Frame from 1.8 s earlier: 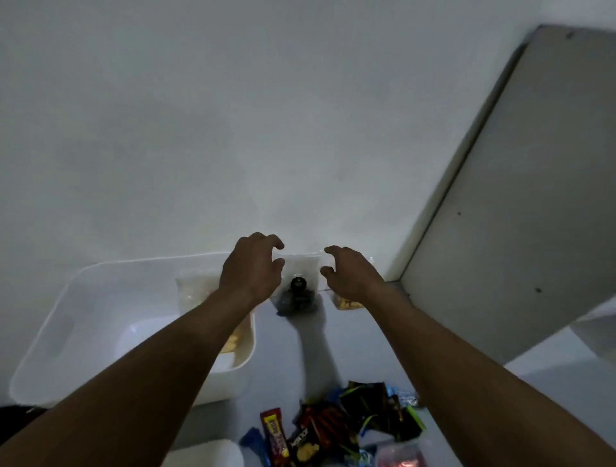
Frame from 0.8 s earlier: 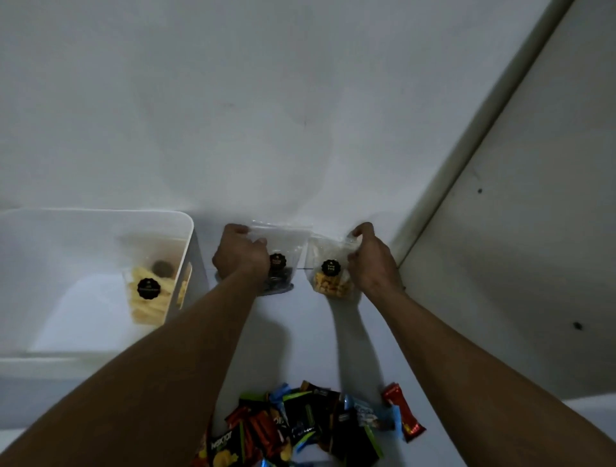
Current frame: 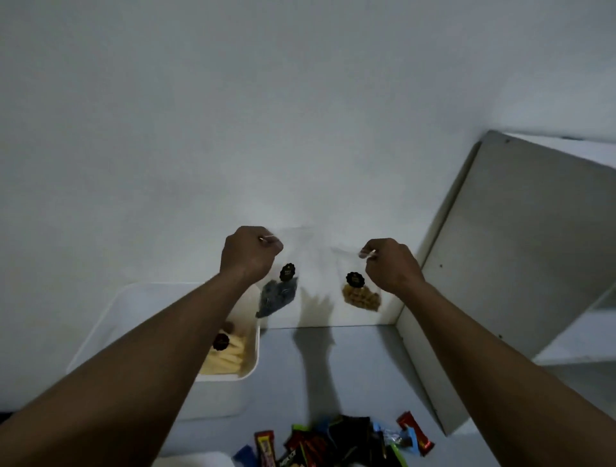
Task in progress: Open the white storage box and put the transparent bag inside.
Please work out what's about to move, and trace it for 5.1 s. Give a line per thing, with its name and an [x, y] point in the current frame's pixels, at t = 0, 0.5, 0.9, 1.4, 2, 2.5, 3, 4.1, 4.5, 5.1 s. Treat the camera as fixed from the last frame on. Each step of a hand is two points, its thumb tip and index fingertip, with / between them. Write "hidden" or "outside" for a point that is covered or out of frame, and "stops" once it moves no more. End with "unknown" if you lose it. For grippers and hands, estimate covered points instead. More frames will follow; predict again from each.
transparent bag of dark snacks: [282, 274] [172, 287] [118, 300] [119, 319] [142, 327] [161, 334] [159, 332] [190, 352] [210, 359] [205, 362]
transparent bag of golden snacks: [358, 282] [255, 287] [197, 318] [200, 355] [212, 360] stops
left hand: [274, 245]/[279, 251] [173, 242]/[175, 241] [124, 254]/[131, 259] [120, 281]/[125, 282] [145, 297]/[148, 296] [174, 302]/[179, 304] [180, 296]/[182, 301] [193, 325]/[201, 323] [212, 334]/[211, 328] [208, 337]/[206, 335]
right hand: [378, 264]/[359, 258] [281, 255]/[274, 258] [221, 289]/[212, 291] [212, 332]/[214, 330] [233, 311]/[231, 307] [251, 325]/[246, 303] [252, 324]/[255, 301] [253, 315]/[249, 301] [256, 316]/[249, 301] [254, 323]/[257, 301]

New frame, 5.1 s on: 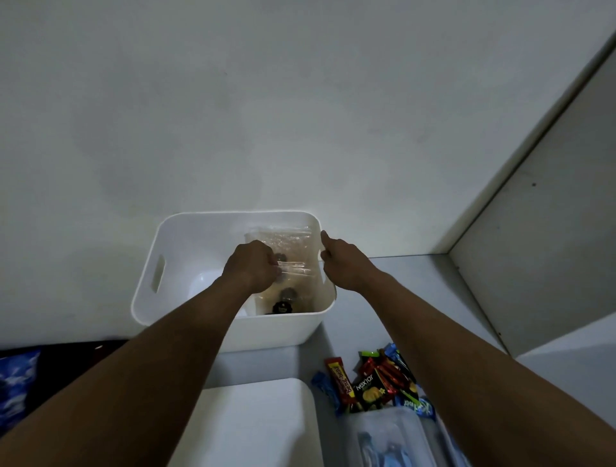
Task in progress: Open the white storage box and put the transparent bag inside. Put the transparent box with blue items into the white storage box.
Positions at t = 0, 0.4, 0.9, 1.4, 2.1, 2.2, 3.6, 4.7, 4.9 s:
transparent box with light blue packets: [388, 441] [388, 441] [388, 441] [383, 463] [449, 439] [468, 440] [474, 436] [203, 247] [207, 255]
transparent box with dark blue and red packets: [456, 445] [456, 445] [456, 445] [456, 445] [456, 445] [456, 445] [430, 455] [223, 291] [224, 300]
left hand: [280, 270]/[277, 269] [293, 256]/[286, 248] [370, 347]/[355, 313] outside/[369, 455] outside/[450, 452] outside/[469, 445] outside/[474, 418] [167, 254]/[172, 221] [178, 262]/[187, 233]
right hand: [329, 255]/[325, 231] [329, 260]/[328, 249] [395, 343]/[395, 303] outside/[419, 424] outside/[500, 415] outside/[520, 417] outside/[530, 376] [212, 247]/[225, 213] [216, 255]/[226, 224]

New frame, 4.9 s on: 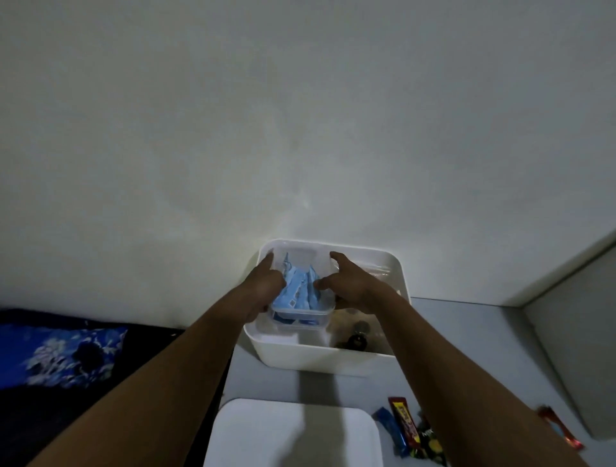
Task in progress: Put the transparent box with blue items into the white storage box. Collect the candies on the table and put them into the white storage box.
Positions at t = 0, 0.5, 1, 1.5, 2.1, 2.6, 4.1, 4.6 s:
transparent box with light blue packets: [301, 282] [298, 294] [295, 303] stops
handful of red, black and blue candies: [408, 428] [408, 428] [408, 428] [408, 428] [408, 428] [416, 415] [377, 303] [304, 264]
handful of black and blue candies: [465, 403] [465, 403] [465, 403] [465, 403] [465, 403] [467, 409] [413, 290] [328, 299]
left hand: [281, 287]/[285, 259] [280, 292]/[282, 266] [290, 314]/[272, 278] [301, 290]/[299, 277] [430, 354]/[419, 320] [466, 436]/[428, 395] [410, 312]/[396, 317] [316, 263]/[305, 260]
right hand: [315, 286]/[322, 257] [313, 298]/[325, 271] [302, 316]/[314, 279] [319, 289]/[323, 268] [466, 347]/[461, 313] [480, 422]/[484, 381] [443, 319]/[452, 306] [333, 318]/[343, 311]

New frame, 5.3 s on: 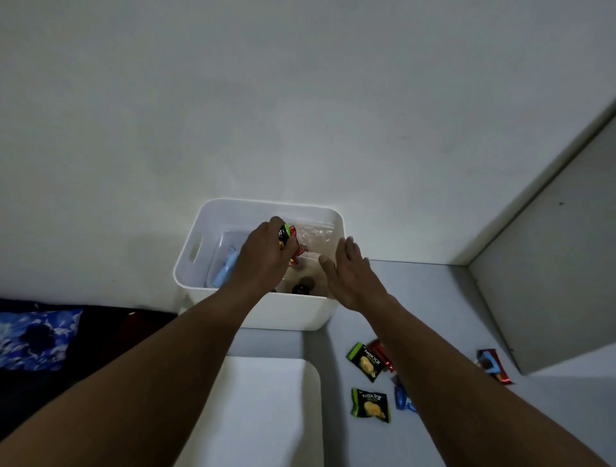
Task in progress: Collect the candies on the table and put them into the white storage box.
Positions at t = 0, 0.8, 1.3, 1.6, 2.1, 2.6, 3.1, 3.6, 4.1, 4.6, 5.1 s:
handful of red and black-green candies: [371, 364] [371, 364] [374, 352] [373, 371] [384, 366] [295, 244] [241, 221] [295, 244] [290, 257] [286, 270] [286, 270]
handful of black and light blue candies: [486, 362] [486, 362] [465, 362] [449, 358] [443, 347] [370, 253] [292, 273] [313, 270] stops
handful of brown, black and blue candies: [402, 396] [402, 396] [402, 396] [402, 396] [402, 396] [402, 396] [402, 396] [402, 396] [402, 396] [409, 374] [398, 367]
red candy bar with black-green candy: [498, 368] [498, 368] [498, 368] [498, 368] [498, 368] [498, 368] [498, 368] [498, 368] [498, 368] [490, 359] [452, 370]
left hand: [294, 234]/[284, 233] [340, 301]/[334, 287] [410, 384]/[400, 342] [404, 388]/[386, 365] [411, 373]/[397, 366] [320, 247]/[302, 246] [247, 216]/[235, 218] [311, 241]/[296, 242] [333, 274]/[325, 270] [445, 397]/[426, 338] [423, 390]/[409, 369]
right hand: [323, 257]/[342, 240] [364, 282]/[372, 260] [423, 372]/[430, 341] [423, 372]/[425, 362] [432, 357]/[438, 358] [364, 259]/[369, 262] [290, 256]/[286, 261] [327, 254]/[344, 239] [359, 269]/[367, 254] [462, 376]/[474, 348] [455, 393]/[454, 376]

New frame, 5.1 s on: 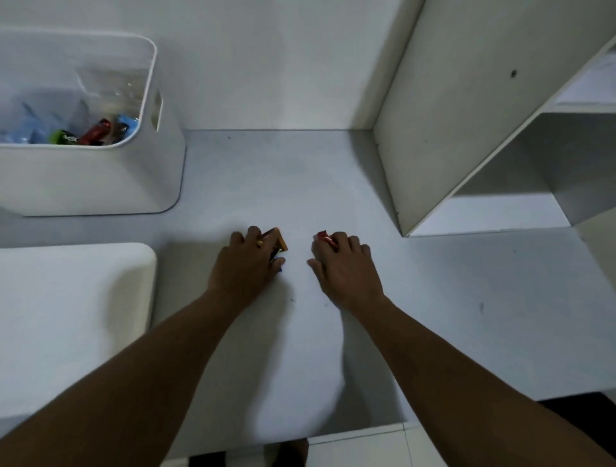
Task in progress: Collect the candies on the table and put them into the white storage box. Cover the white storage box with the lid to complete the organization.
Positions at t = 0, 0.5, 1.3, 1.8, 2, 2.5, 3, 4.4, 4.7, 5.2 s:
handful of brown, black and blue candies: [273, 246] [253, 256] [4, 64] [101, 106] [116, 124] [104, 132] [104, 132] hidden hidden hidden
red candy bar with black-green candy: [326, 241] [317, 234] [76, 66] hidden hidden hidden hidden hidden hidden hidden
white storage box lid: [53, 323] [53, 323] [53, 323] [53, 323] [53, 323] [53, 323] [30, 329] outside outside [14, 90]
left hand: [278, 262]/[269, 243] [254, 265]/[246, 259] outside [43, 80]/[44, 87] [53, 82]/[67, 86] outside outside outside outside outside
right hand: [313, 261]/[320, 245] [309, 239]/[295, 216] [31, 65]/[33, 34] [80, 83]/[125, 82] [82, 86]/[127, 78] [51, 139]/[84, 97] [75, 330]/[127, 282] outside outside/[24, 79] [80, 87]/[113, 71]

